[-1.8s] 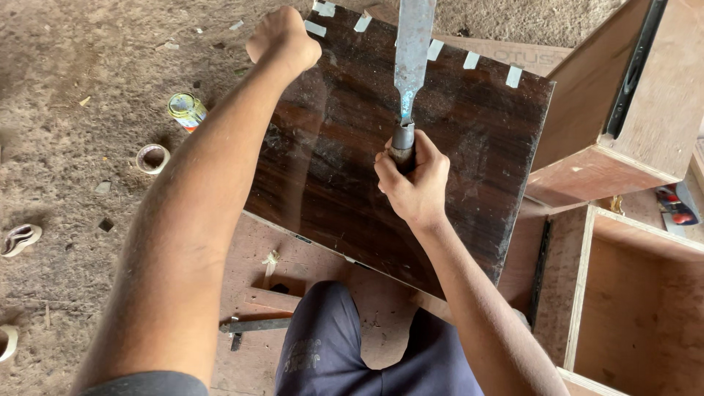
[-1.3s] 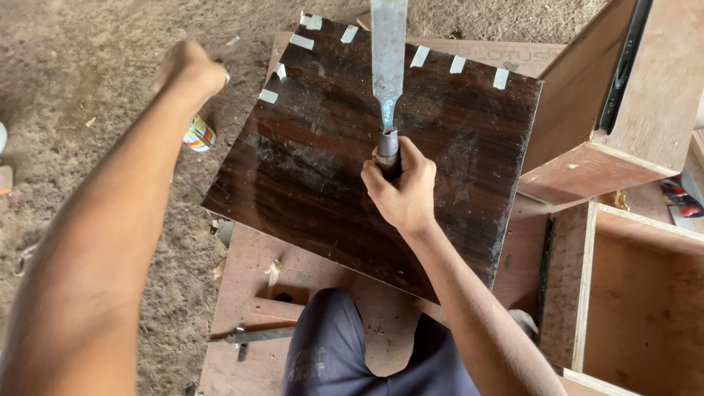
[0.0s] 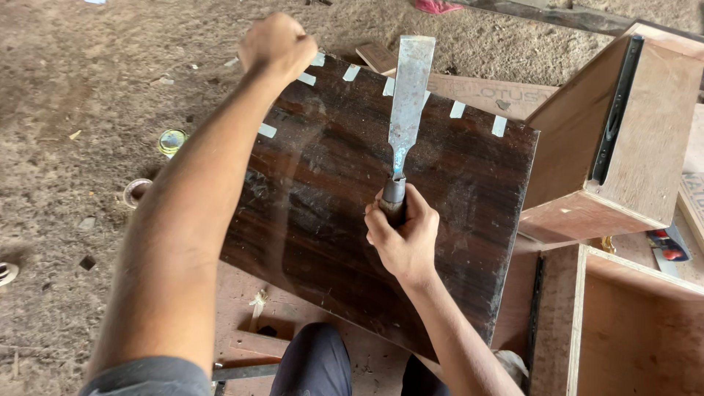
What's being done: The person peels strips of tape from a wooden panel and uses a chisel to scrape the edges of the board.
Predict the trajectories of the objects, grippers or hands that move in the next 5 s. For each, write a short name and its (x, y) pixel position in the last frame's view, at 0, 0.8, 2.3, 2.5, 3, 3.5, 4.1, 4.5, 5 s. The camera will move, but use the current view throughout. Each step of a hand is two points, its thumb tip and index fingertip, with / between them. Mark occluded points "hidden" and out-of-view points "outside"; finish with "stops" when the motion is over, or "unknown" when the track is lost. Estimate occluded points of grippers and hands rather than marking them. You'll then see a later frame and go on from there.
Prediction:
wide steel chisel: (403, 137) (399, 133) (405, 133) (404, 132) (410, 141) (420, 148) (433, 166) (431, 169) (428, 172)
crumpled wad of masking tape: hidden hidden (242, 57) (265, 62) (246, 124) (261, 301) outside outside outside
left hand: (294, 49)/(294, 57) (318, 55)/(330, 59) (232, 61)/(238, 52) (235, 80)/(258, 62) (244, 132)/(237, 129) (241, 385)/(245, 380) outside outside outside
right hand: (374, 208)/(378, 210) (373, 206)/(379, 204) (382, 202)/(391, 203) (382, 201)/(390, 202) (386, 214)/(399, 218) (396, 218)/(404, 220) (402, 232)/(406, 235) (399, 234)/(404, 236) (397, 239)/(404, 242)

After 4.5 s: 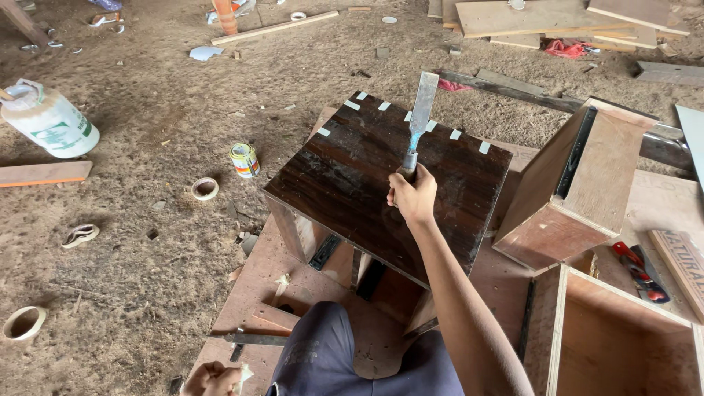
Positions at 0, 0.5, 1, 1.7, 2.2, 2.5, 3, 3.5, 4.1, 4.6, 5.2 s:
crumpled wad of masking tape: (244, 374) (255, 376) (246, 376) (234, 377) (225, 362) (212, 343) (211, 324) (282, 308) stops
left hand: (236, 373)/(234, 368) (263, 368)/(265, 357) (238, 365)/(242, 350) (216, 375)/(218, 352) (213, 335)/(201, 336) (202, 327)/(194, 316) (208, 316)/(201, 304) (233, 267)/(220, 238) (395, 264)/(381, 211) (339, 227)/(341, 204) (298, 207)/(304, 198)
right hand: (395, 175)/(398, 177) (393, 177)/(397, 179) (393, 175)/(397, 178) (394, 172)/(398, 173) (395, 170)/(399, 170) (393, 166)/(396, 168) (392, 164)/(397, 165) stops

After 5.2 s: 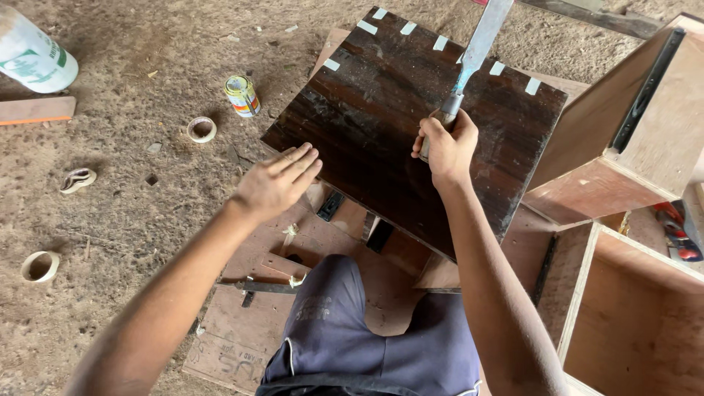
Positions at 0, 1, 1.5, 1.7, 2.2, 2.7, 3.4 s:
wide steel chisel: (466, 72) (503, 75) (612, 334) (522, 342) (518, 343) (510, 352) (511, 354)
left hand: (309, 174)/(317, 162) (436, 241)/(429, 190) (565, 208)/(555, 127) (506, 311)/(498, 213) (537, 323)/(502, 210) (530, 329)/(494, 222) (559, 298)/(518, 193)
right hand: (428, 121)/(433, 120) (452, 115)/(457, 109) (550, 347)/(551, 344) (495, 375)/(502, 376) (489, 374)/(494, 376) (484, 380)/(488, 384) (483, 384)/(483, 392)

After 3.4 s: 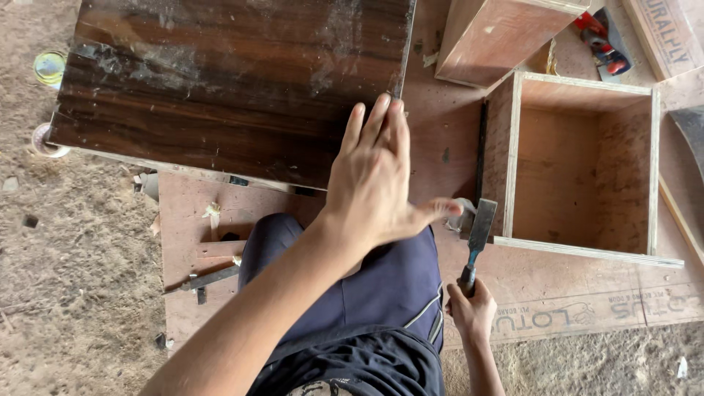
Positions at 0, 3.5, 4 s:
wide steel chisel: (476, 245) (419, 223) (419, 223)
left hand: (461, 214)/(389, 102) outside outside
right hand: (455, 285)/(458, 292) (383, 17)/(409, 57) (385, 15)/(414, 52)

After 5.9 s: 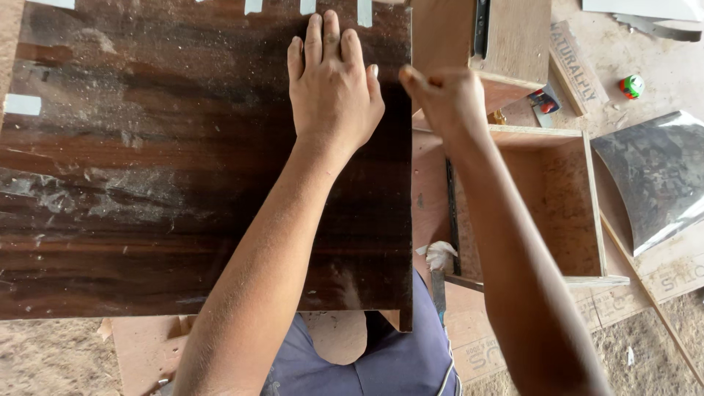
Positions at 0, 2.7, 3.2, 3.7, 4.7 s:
right hand: (402, 70)/(429, 110) (407, 250)/(443, 285) (408, 261)/(447, 300) (401, 268)/(442, 305) (407, 222)/(435, 257)

